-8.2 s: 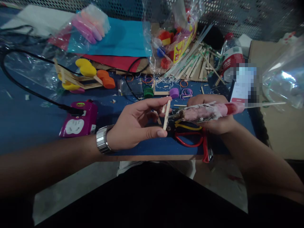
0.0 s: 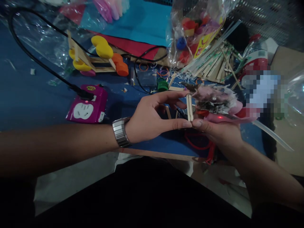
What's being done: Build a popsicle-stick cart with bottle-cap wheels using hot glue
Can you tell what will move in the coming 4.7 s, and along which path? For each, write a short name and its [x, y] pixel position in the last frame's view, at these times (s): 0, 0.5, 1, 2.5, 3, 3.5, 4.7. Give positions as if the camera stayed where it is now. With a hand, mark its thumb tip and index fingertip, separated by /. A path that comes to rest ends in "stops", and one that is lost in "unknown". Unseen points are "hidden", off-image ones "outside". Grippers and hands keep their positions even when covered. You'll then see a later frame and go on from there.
pink hot glue gun: hidden [225, 106] [224, 106] hidden [219, 105] [229, 96] [230, 88]
bundle of short wooden sticks: [190, 108] [190, 110] [190, 113] [190, 113] [188, 114] [189, 117] [195, 113]
left hand: [192, 130]/[189, 95] [192, 136]/[193, 97] [191, 139]/[193, 101] [192, 134]/[195, 102] [188, 135]/[194, 102] [189, 136]/[198, 103] [188, 122]/[179, 118]

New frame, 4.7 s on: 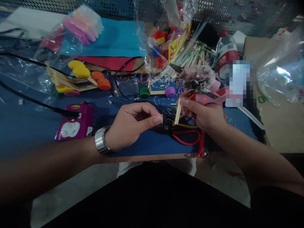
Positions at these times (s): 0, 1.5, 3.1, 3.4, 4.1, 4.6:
pink hot glue gun: [202, 84] [199, 87] [188, 100] [191, 101] [197, 102] [188, 110]
bundle of short wooden sticks: [178, 112] [173, 105] [167, 119] [164, 118] [163, 117] [165, 120]
left hand: [166, 122]/[159, 120] [159, 110]/[157, 112] [167, 135]/[169, 106] [170, 139]/[165, 105] [169, 138]/[165, 109] [170, 133]/[166, 117]
right hand: [176, 97]/[177, 102] [174, 95]/[179, 92] [167, 107]/[164, 97] unknown

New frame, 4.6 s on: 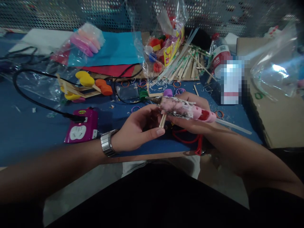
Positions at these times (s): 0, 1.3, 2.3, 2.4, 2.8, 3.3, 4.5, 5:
pink hot glue gun: [184, 110] [181, 118] [189, 94] [189, 94] [200, 93] [194, 101] [194, 106] [196, 106]
bundle of short wooden sticks: [163, 119] [163, 126] [154, 109] [155, 109] [156, 106] [156, 108] [159, 112] [160, 114]
left hand: [168, 130]/[164, 117] [168, 142]/[169, 124] [159, 123]/[156, 99] [161, 124]/[159, 98] [162, 123]/[158, 93] [164, 129]/[159, 95] [166, 131]/[159, 101] [167, 131]/[161, 103]
right hand: [164, 119]/[169, 111] [169, 126]/[169, 119] [169, 102]/[168, 89] [169, 101]/[167, 90] [179, 110]/[177, 99] [183, 117]/[182, 108] [191, 119]/[186, 112] [192, 120]/[186, 113]

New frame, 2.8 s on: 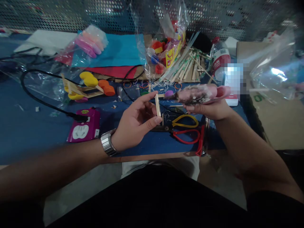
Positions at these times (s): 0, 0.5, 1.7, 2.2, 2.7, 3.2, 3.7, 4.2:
pink hot glue gun: [201, 94] [196, 102] [196, 107] stops
bundle of short wooden sticks: [158, 106] [158, 109] [161, 113] [162, 115] stops
left hand: [164, 123]/[160, 94] [166, 129]/[161, 96] [167, 131]/[161, 102] [168, 131]/[163, 104] stops
right hand: [180, 111]/[179, 100] [184, 118]/[183, 109] [193, 119]/[187, 113] stops

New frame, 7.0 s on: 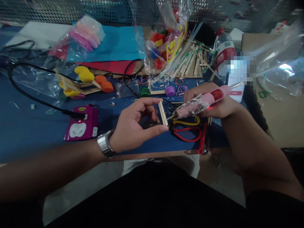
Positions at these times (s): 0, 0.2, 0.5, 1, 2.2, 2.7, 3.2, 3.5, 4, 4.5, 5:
bundle of short wooden sticks: [163, 114] [163, 114] [163, 114] [163, 115] [164, 116] [164, 116] [164, 117] [165, 117] [165, 119] stops
left hand: [168, 130]/[164, 102] [168, 131]/[164, 103] [169, 131]/[163, 103] [168, 132]/[163, 103] [169, 133]/[165, 104] [169, 133]/[165, 104] [170, 133]/[166, 105] [170, 135]/[168, 106] [169, 138]/[167, 106] stops
right hand: [197, 117]/[189, 110] [198, 117]/[188, 108] [199, 121]/[190, 112] [195, 118]/[188, 109] [196, 117]/[192, 111] [193, 115]/[192, 110] [196, 115]/[189, 110] [194, 114]/[187, 110] [189, 112]/[186, 109] [189, 111]/[183, 110] [189, 109]/[181, 109]

